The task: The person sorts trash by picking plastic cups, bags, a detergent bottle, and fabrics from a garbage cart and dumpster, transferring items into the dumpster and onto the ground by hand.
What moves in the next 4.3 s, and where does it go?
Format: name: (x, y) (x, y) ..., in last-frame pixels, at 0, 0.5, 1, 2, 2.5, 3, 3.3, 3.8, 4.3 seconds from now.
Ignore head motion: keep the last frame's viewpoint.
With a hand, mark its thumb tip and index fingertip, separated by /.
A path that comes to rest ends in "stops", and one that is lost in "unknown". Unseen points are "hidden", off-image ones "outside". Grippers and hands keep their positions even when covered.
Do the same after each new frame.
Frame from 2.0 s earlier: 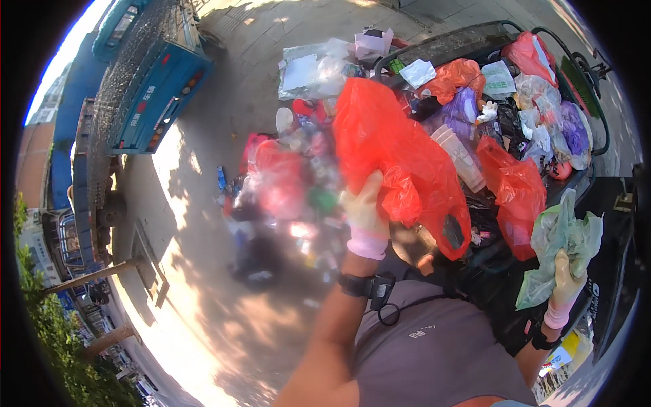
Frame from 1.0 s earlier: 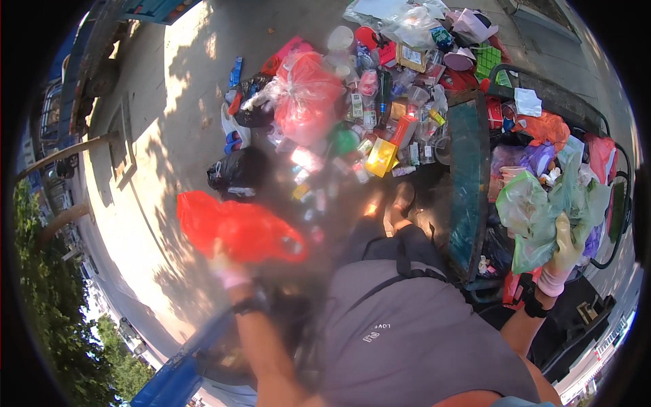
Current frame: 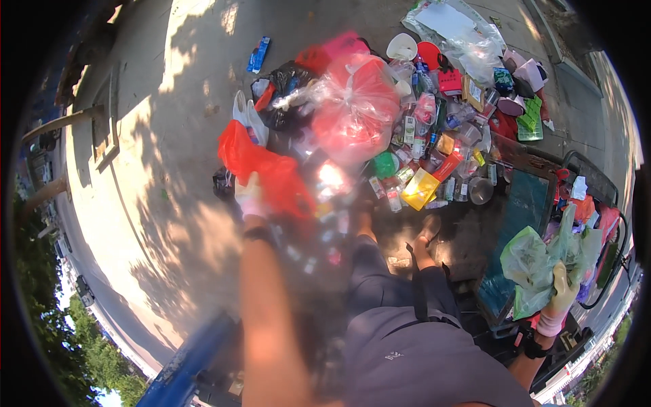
red plastic bag: (264, 171) (267, 138) stops
light green plastic bag: (547, 260) (521, 238) (533, 235) (528, 321) (532, 300) (521, 260) (474, 258) (465, 250) (479, 260)
stack of plastic cups: hidden hidden hidden (542, 264) (517, 234) (273, 183) (256, 157) hidden hidden
left hand: (255, 171)/(247, 165) (279, 189)/(266, 185) (412, 213)/(410, 188) (548, 256)/(548, 232) (512, 229)/(508, 212) (273, 213)/(285, 201) (243, 194)/(255, 185) (300, 220)/(304, 211) (331, 229)/(331, 226)
right hand: (560, 266)/(568, 251) (537, 241)/(541, 226) (544, 243)/(548, 229) (522, 334)/(531, 330) (531, 313)/(539, 308) (525, 280)/(539, 264) (490, 276)/(502, 254) (484, 271)/(495, 251) (495, 285)/(511, 266)

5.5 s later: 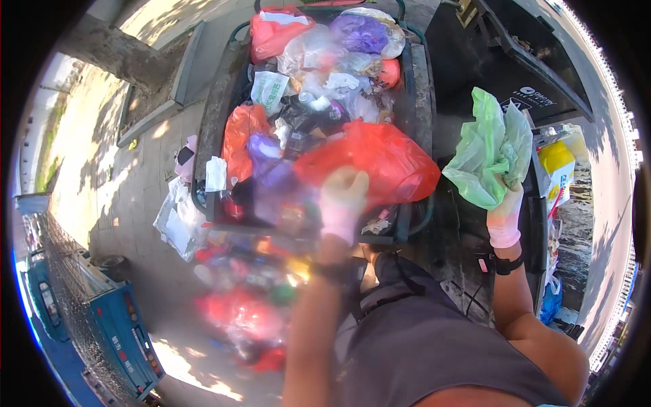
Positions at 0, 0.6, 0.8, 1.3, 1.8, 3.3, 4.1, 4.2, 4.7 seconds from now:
light green plastic bag: (488, 151) (418, 168) (415, 156) (405, 117) (408, 157) (402, 146) stops
red plastic bag: (371, 163) (399, 158) (402, 135) (385, 119) (389, 131) stops
black plastic bag: hidden (353, 191) (353, 191) (353, 191) (353, 191) (364, 200) (369, 208) (369, 209) (374, 216)
left hand: (363, 176)/(359, 181) (435, 225)/(444, 216) (444, 208)/(448, 202) (420, 185)/(433, 165) (349, 187)/(329, 172) (398, 95)/(394, 98) (360, 222)/(357, 210) (365, 232)/(360, 232) (357, 180)/(351, 160)
right hand: (488, 177)/(486, 162) (439, 176)/(434, 164) (417, 119)/(422, 96) (420, 114)/(418, 104) (435, 167)/(431, 141) (378, 219)/(383, 202) (392, 226)/(389, 220) (392, 226)/(388, 221) (405, 242)/(403, 236)

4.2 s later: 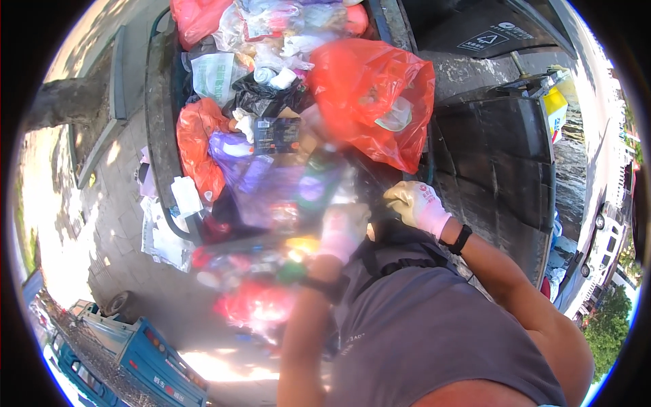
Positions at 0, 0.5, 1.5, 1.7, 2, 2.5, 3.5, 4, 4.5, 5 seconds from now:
black plastic bag: (366, 190) (373, 196) (374, 194) (375, 192) (369, 186) (367, 175) stops
purple plastic bag: (259, 181) (259, 181) (259, 181) (256, 174) (253, 178) (246, 188) (253, 189) (255, 186) (304, 202) (300, 200)
green detergent bottle: (316, 171) hidden hidden (292, 191) (287, 206) (284, 219) (295, 211) (296, 210) (260, 214) (239, 257)
left hand: (367, 215)/(361, 216) (345, 162)/(332, 139) (322, 169)/(318, 169) (293, 206)/(284, 200) (296, 219)/(284, 219) (289, 230)/(279, 231) (276, 225)/(272, 208) (274, 223)/(266, 209) (240, 249)/(224, 232) (247, 309)/(223, 309)
right hand: (396, 204)/(390, 198) (412, 218)/(408, 211) (408, 214)/(409, 205) (410, 209)/(407, 201) (403, 203)/(400, 194) (316, 224)/(293, 208) (341, 219)/(340, 216) (339, 219)/(339, 214) (347, 218)/(343, 207) (350, 207)/(346, 201)

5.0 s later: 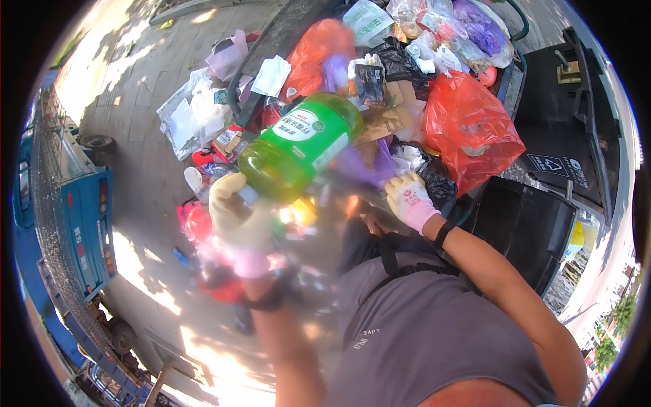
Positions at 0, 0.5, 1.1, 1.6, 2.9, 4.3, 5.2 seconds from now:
purple plastic bag: (361, 158) (355, 140) stops
green detergent bottle: (300, 146) (248, 186) (240, 205) (299, 225) (309, 229) (292, 195) (574, 227)
left hand: (261, 198)/(241, 177) (237, 246)/(223, 227) (236, 260)/(215, 239) (287, 252)/(277, 249) (273, 269)/(260, 251) (226, 201)/(229, 186) (429, 165)/(416, 138)
right hand: (390, 196)/(390, 189) (394, 196)/(393, 188) (390, 195)/(388, 179) (403, 188)/(401, 177) (335, 189)/(319, 196) (323, 190)/(323, 156) (580, 265)/(583, 245)

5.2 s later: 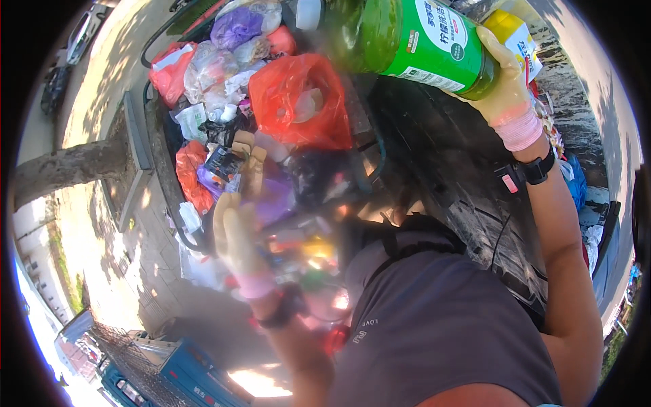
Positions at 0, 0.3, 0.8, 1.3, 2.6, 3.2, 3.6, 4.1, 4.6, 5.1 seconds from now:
green detergent bottle: (412, 39) (552, 63) (573, 129) (540, 136) (587, 216) (555, 188) (554, 191) (548, 184) (534, 170) (530, 164)
white cloth: (591, 242) (591, 242) (591, 242) (591, 242) (591, 242) (591, 242) (583, 248) (587, 221) (532, 199) (550, 195)
left hand: (226, 215)/(226, 198) (308, 139)/(297, 118) (532, 87)/(522, 58) (518, 96)/(510, 88) (589, 215)/(594, 187) (550, 187)/(566, 171) (549, 193)/(562, 172) (542, 185)/(556, 161) (530, 181)/(536, 153) (533, 177)/(531, 161)
right hand: (479, 49)/(457, 29) (595, 97)/(579, 73) (597, 143)/(582, 125) (567, 145)/(548, 134) (576, 237)/(594, 220) (586, 241)/(589, 239) (584, 261)/(584, 261) (592, 223)/(591, 219) (517, 172)/(518, 168) (552, 173)/(550, 166)

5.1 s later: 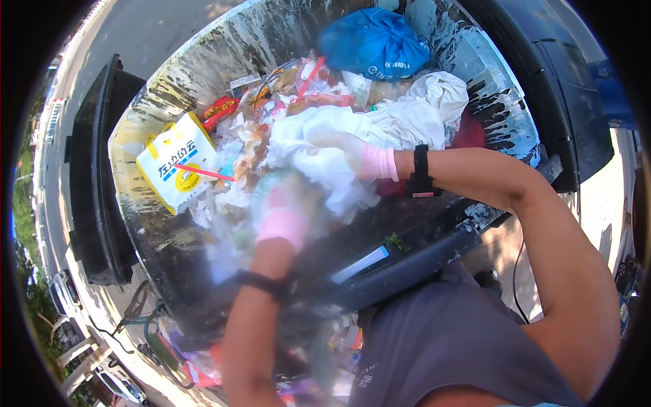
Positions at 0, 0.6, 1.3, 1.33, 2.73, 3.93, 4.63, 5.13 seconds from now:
green detergent bottle: (303, 193) (336, 184) hidden hidden (340, 196) (346, 209) (362, 211) (330, 253)
white cloth: (366, 132) (382, 129) (379, 129) (381, 129) (381, 128) (389, 132) (404, 142) (381, 156)
left hand: (322, 192)/(302, 182) (329, 191)/(312, 178) (316, 179)/(319, 150) (313, 177)/(316, 151) (355, 174)/(319, 168) (333, 225)/(336, 187) (364, 231)/(343, 196) (310, 222)/(325, 223)
right hand: (321, 151)/(310, 152) (354, 170)/(341, 167) (336, 184)/(330, 165) (335, 182)/(331, 164) (335, 156)/(329, 155) (340, 169)/(341, 165) (355, 177)/(363, 177) (345, 196)/(337, 182)

